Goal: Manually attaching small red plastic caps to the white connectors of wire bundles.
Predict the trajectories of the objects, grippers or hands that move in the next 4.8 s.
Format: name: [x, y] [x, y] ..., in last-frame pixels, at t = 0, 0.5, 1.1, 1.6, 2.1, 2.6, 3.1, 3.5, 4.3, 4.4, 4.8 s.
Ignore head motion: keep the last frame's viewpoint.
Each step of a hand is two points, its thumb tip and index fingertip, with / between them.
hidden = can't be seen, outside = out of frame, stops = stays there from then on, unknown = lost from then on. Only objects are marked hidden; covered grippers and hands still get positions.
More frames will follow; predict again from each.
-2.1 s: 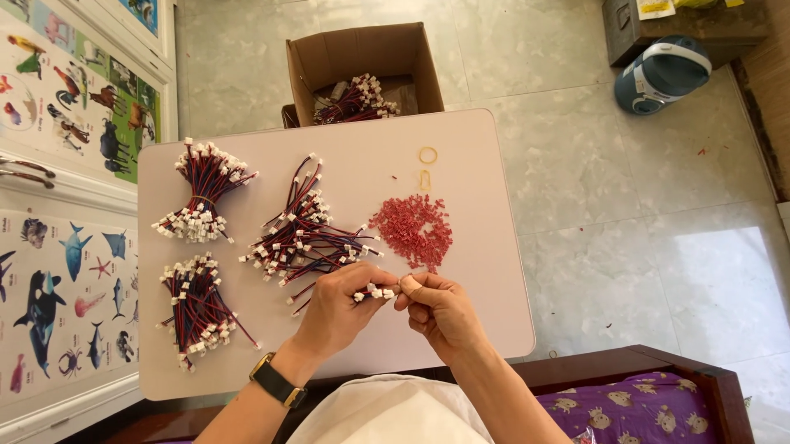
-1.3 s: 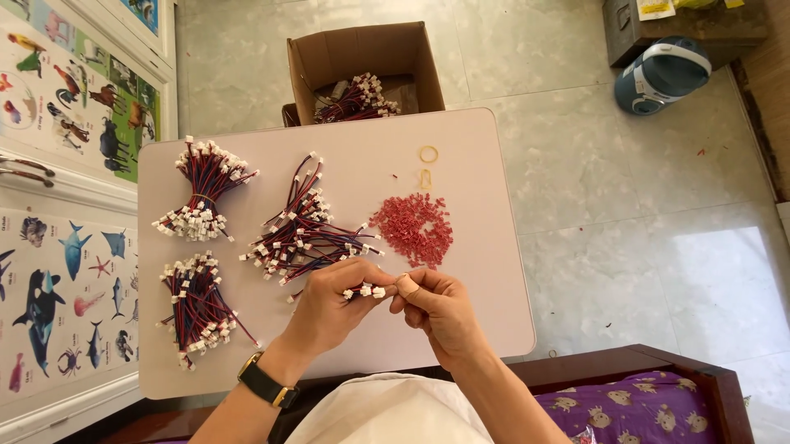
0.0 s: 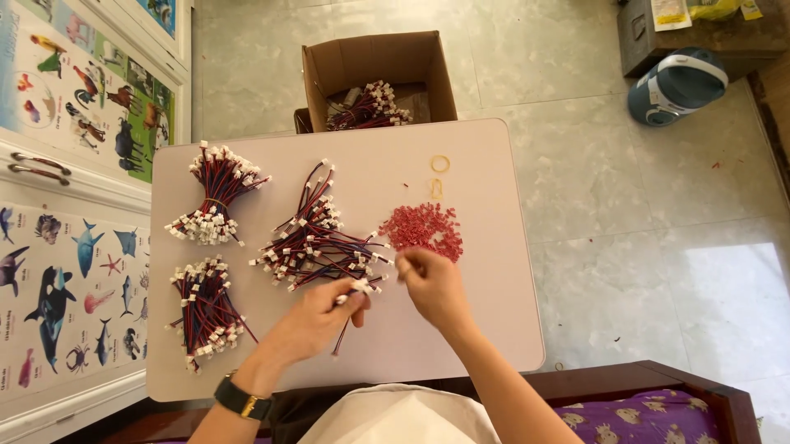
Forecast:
bunch of red and blue wires with white connectors: [351, 294] [411, 268] [349, 250] [366, 264] [366, 267] [356, 262] [342, 270] [359, 207] [380, 239] [372, 240] [353, 250]
red and blue wire with white connectors: [346, 237] [336, 221] [393, 251] [391, 270] [392, 272] [391, 267] hidden hidden hidden hidden hidden
red and blue wire with white connectors: hidden hidden hidden hidden hidden [356, 236] [356, 236] [361, 248] [388, 254] stops
left hand: [361, 299]/[365, 314] [412, 280]/[406, 272] [379, 264]/[383, 252] [386, 269]/[394, 258] [395, 275]/[400, 265] [389, 278]/[390, 273] [355, 267]/[358, 284] [370, 222]/[366, 221] [392, 247]/[383, 241] [394, 244]/[384, 242] [388, 262]/[383, 258]
right hand: [401, 263]/[395, 261] [366, 216]/[365, 211] [414, 254]/[411, 243] [399, 269]/[411, 239] [400, 262]/[394, 264] [398, 266]/[390, 271] [399, 252]/[400, 249] [391, 255]/[393, 253] [397, 246]/[392, 249] [397, 246]/[391, 248] [391, 255]/[386, 254]

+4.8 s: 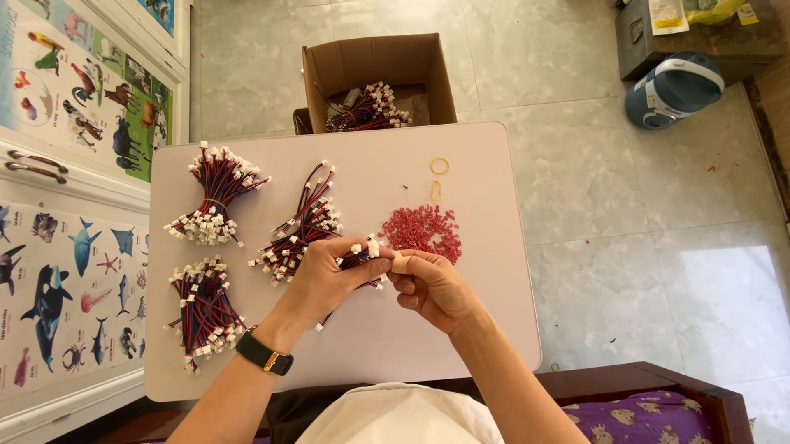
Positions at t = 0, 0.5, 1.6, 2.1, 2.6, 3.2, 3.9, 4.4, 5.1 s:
bunch of red and blue wires with white connectors: [358, 257] [363, 260] [358, 257] [379, 223] [390, 223] [369, 255] [373, 276] [346, 279] [295, 252]
red and blue wire with white connectors: [390, 259] [395, 266] [374, 272] hidden hidden hidden hidden hidden hidden
red and blue wire with white connectors: hidden hidden hidden [355, 294] [371, 282] [393, 265] [395, 271] [364, 291] hidden
left hand: [392, 268]/[387, 265] [391, 269]/[383, 269] [381, 277]/[375, 280] [380, 233]/[372, 227] [383, 229]/[379, 229] [398, 262]/[389, 265] [386, 278]/[389, 278] [368, 293]/[370, 301] [306, 260]/[305, 263]
right hand: [395, 262]/[389, 260] [407, 269]/[397, 264] [380, 266]/[377, 268] [377, 311]/[381, 307] [400, 272]/[397, 268] [404, 260]/[396, 259] [400, 265]/[394, 274] [369, 286]/[361, 299] [375, 233]/[374, 220]

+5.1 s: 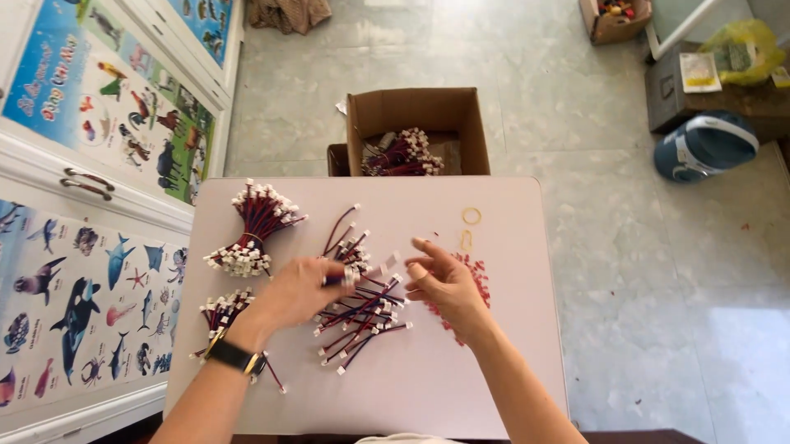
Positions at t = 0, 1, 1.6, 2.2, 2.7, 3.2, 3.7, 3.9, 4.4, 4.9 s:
bunch of red and blue wires with white connectors: [336, 279] [454, 277] [427, 340] [434, 349] [435, 335] [462, 299] [465, 302] [456, 311] [453, 340] [444, 337]
red and blue wire with white connectors: [370, 333] [438, 333] [447, 342] [455, 349] [449, 356] hidden hidden hidden hidden hidden
red and blue wire with white connectors: hidden [474, 389] [474, 389] [474, 389] [461, 381] [451, 374] [475, 372] [501, 366] [515, 382] [512, 381]
left hand: [346, 288]/[343, 290] [453, 301]/[452, 299] [449, 353]/[451, 341] [442, 364]/[459, 347] [451, 362]/[450, 356] [460, 313]/[455, 301] [466, 314]/[453, 307] [475, 337]/[465, 331] [466, 356]/[461, 362] [470, 356]/[462, 366]
right hand: [414, 267]/[413, 254] [472, 322]/[458, 322] [456, 342]/[446, 347] [462, 351]/[453, 352] [456, 355]/[447, 359] [452, 370]/[452, 365] [470, 358]/[465, 356] [476, 351]/[469, 343] [476, 351]/[473, 350] [470, 349]/[461, 350]

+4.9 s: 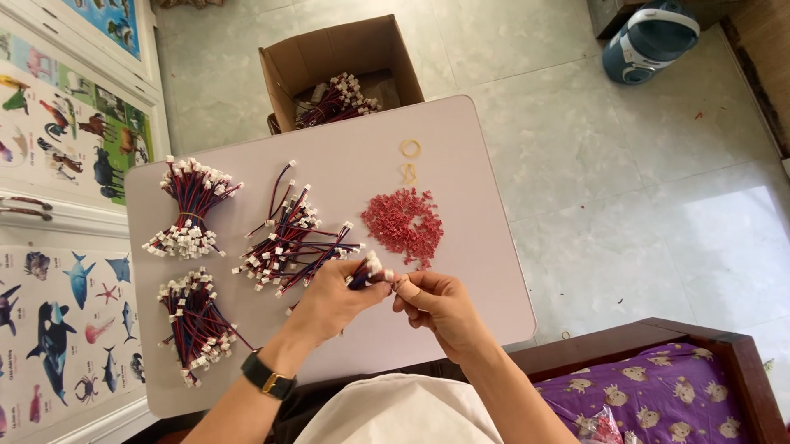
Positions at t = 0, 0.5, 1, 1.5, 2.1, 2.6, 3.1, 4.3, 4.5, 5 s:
bunch of red and blue wires with white connectors: [363, 274] [294, 244] [354, 272] [408, 256] [388, 273] [379, 280] [373, 270] [360, 275] [335, 251] [341, 252]
red and blue wire with white connectors: hidden [334, 245] [343, 198] [421, 320] [407, 286] [405, 284] [393, 284] hidden hidden hidden
left hand: [393, 286]/[384, 297] [311, 242]/[314, 260] [366, 286]/[364, 283] [403, 268]/[399, 260] [408, 282]/[400, 288] [403, 289]/[398, 289] [408, 291]/[392, 283] [370, 281]/[366, 285] [347, 255]/[340, 258] [368, 265]/[367, 271]
right hand: [399, 281]/[394, 286] [366, 239]/[361, 229] [388, 229]/[387, 219] [449, 298]/[449, 292] [412, 278]/[405, 279] [406, 280]/[402, 288] [399, 286]/[389, 288] [385, 239]/[385, 239] [398, 275]/[399, 272] [381, 287]/[375, 288]

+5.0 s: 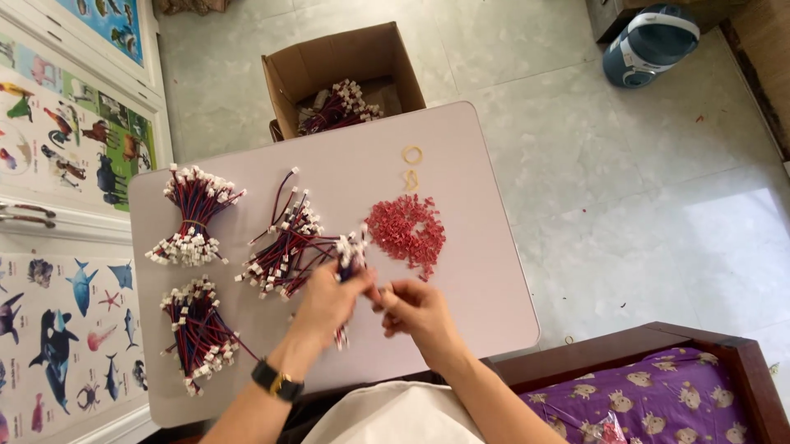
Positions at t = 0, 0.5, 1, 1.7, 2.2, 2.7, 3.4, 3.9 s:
bunch of red and blue wires with white connectors: [347, 263] [431, 271] [403, 280] [396, 298] [378, 302] [384, 306] [381, 295] [303, 280]
red and blue wire with white connectors: [374, 296] [411, 334] [422, 294] [417, 306] [395, 333] [411, 309] [403, 312] hidden
left hand: [373, 276]/[372, 281] [423, 280]/[421, 271] [425, 297]/[419, 299] [414, 314]/[407, 324] [393, 320]/[391, 309] [404, 318]/[394, 322] [397, 319]/[402, 307] [318, 282]/[326, 298]
right hand: [385, 297]/[379, 298] [442, 331]/[433, 326] [427, 289]/[421, 294] [419, 305]/[414, 313] [413, 345]/[410, 339] [409, 307]/[406, 315] [407, 309]/[400, 314] [364, 251]/[361, 246]

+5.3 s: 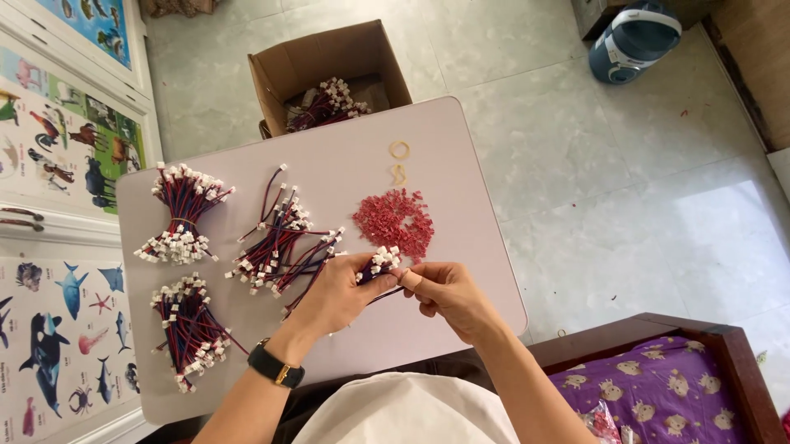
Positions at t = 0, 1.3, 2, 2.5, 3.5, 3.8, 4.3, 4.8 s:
bunch of red and blue wires with white connectors: [375, 266] [371, 275] [274, 254] [383, 245] [388, 268] [381, 268] [377, 288] [355, 277]
red and blue wire with white connectors: [384, 294] [398, 273] hidden hidden hidden hidden hidden hidden
red and blue wire with white connectors: hidden hidden [337, 298] [368, 314] [390, 300] [411, 274] [404, 279] [374, 290]
left hand: [398, 282]/[393, 286] [395, 282]/[384, 289] [295, 253]/[294, 278] [386, 262]/[386, 251] [417, 284]/[399, 295] [407, 280]/[402, 275] [392, 291]/[397, 290] [379, 297]/[369, 305]
right hand: [404, 275]/[400, 282] [405, 273]/[397, 275] [340, 253]/[333, 240] [402, 314]/[401, 308] [421, 287]/[417, 282] [421, 275]/[415, 261] [403, 277]/[399, 286] [381, 285]/[377, 291]

